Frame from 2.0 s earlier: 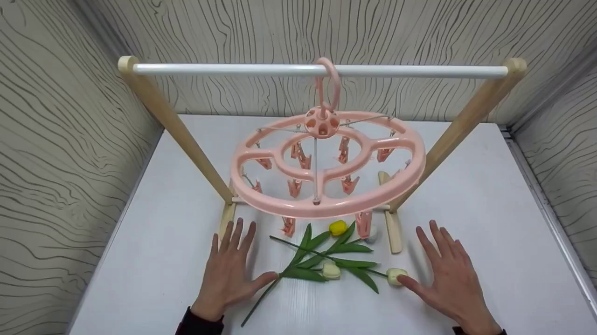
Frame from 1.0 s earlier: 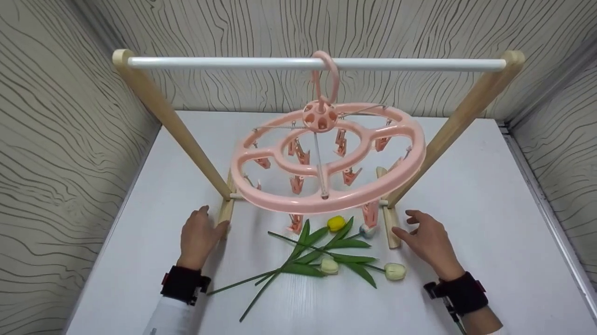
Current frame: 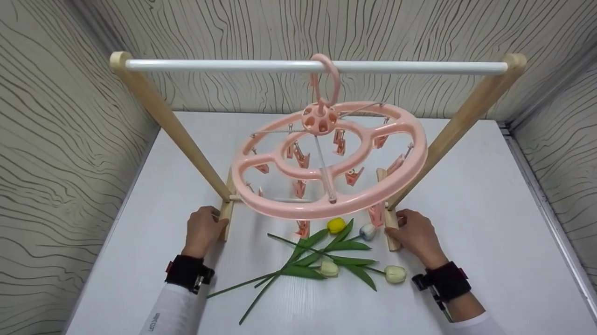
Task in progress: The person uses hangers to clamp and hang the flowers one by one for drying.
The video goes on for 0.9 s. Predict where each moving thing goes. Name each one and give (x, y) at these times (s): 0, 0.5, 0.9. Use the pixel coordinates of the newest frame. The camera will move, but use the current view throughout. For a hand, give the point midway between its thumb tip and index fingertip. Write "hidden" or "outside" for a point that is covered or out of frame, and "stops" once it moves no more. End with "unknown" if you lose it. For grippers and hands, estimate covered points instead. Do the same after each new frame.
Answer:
wooden rack with white rail: (310, 67) (324, 68) (337, 70)
pink round clip hanger: (326, 157) (328, 160) (348, 162)
left hand: (232, 225) (239, 228) (244, 229)
right hand: (397, 230) (405, 231) (411, 234)

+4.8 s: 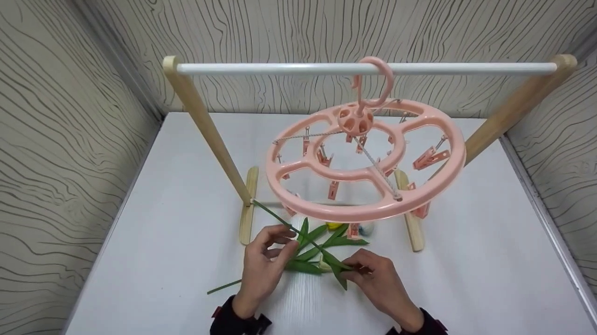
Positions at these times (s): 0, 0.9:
white tulip: (327, 256) (304, 257)
left hand: (302, 243) (284, 242)
right hand: (347, 279) (324, 278)

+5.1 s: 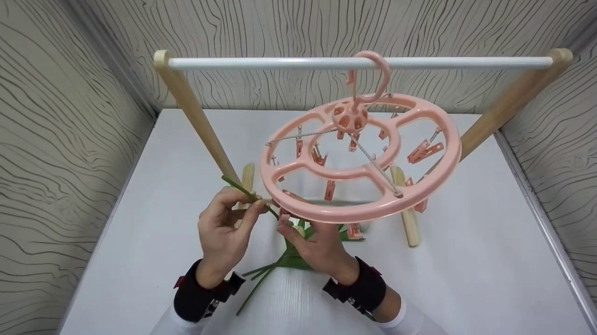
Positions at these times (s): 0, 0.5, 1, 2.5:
white tulip: (280, 220) (278, 214) (272, 205) (272, 197)
yellow tulip: (286, 255) (286, 255) (286, 255) (307, 245)
left hand: (267, 209) (261, 203) (254, 196) (251, 183)
right hand: (287, 221) (305, 243) (300, 262) (314, 249)

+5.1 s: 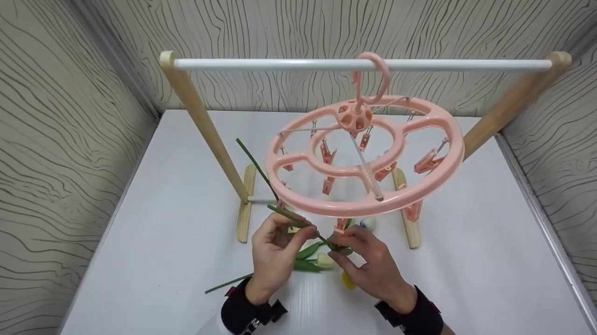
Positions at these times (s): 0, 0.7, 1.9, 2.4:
right hand: (338, 257) (349, 224) (333, 230) (327, 229)

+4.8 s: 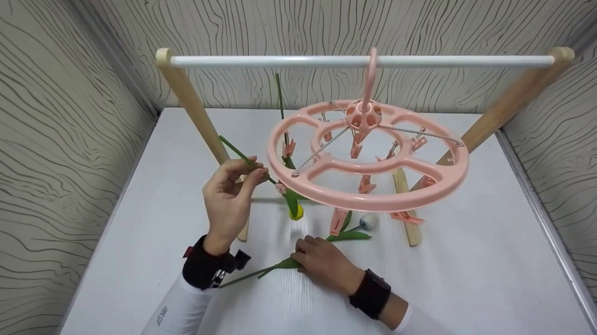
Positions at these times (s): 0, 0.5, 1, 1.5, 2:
white tulip: (283, 264) (282, 265) (296, 262) (325, 265) (337, 256)
left hand: (267, 178) (267, 177) (269, 176) (266, 177) (276, 205)
right hand: (303, 270) (306, 266) (323, 267) (349, 274) (358, 269)

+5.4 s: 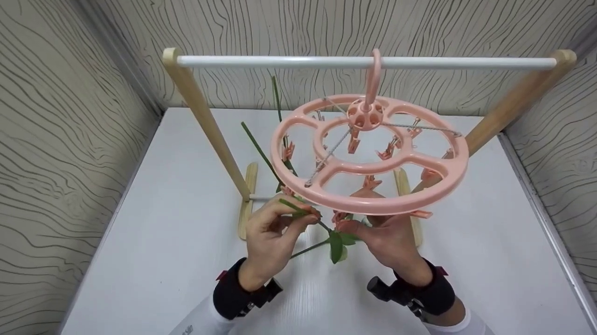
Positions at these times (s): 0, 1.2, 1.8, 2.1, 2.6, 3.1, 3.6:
white tulip: (331, 232) (328, 223) (311, 215) (304, 211) (298, 203) (291, 196) (287, 190)
pale blue tulip: (318, 245) (318, 245) (318, 245) (318, 245) (320, 243) (325, 248) (331, 254)
left hand: (319, 222) (313, 216) (291, 204) (284, 198) (277, 187) (268, 176) (262, 167)
right hand: (348, 220) (338, 228) (339, 240) (340, 243) (337, 247) (346, 247) (350, 254)

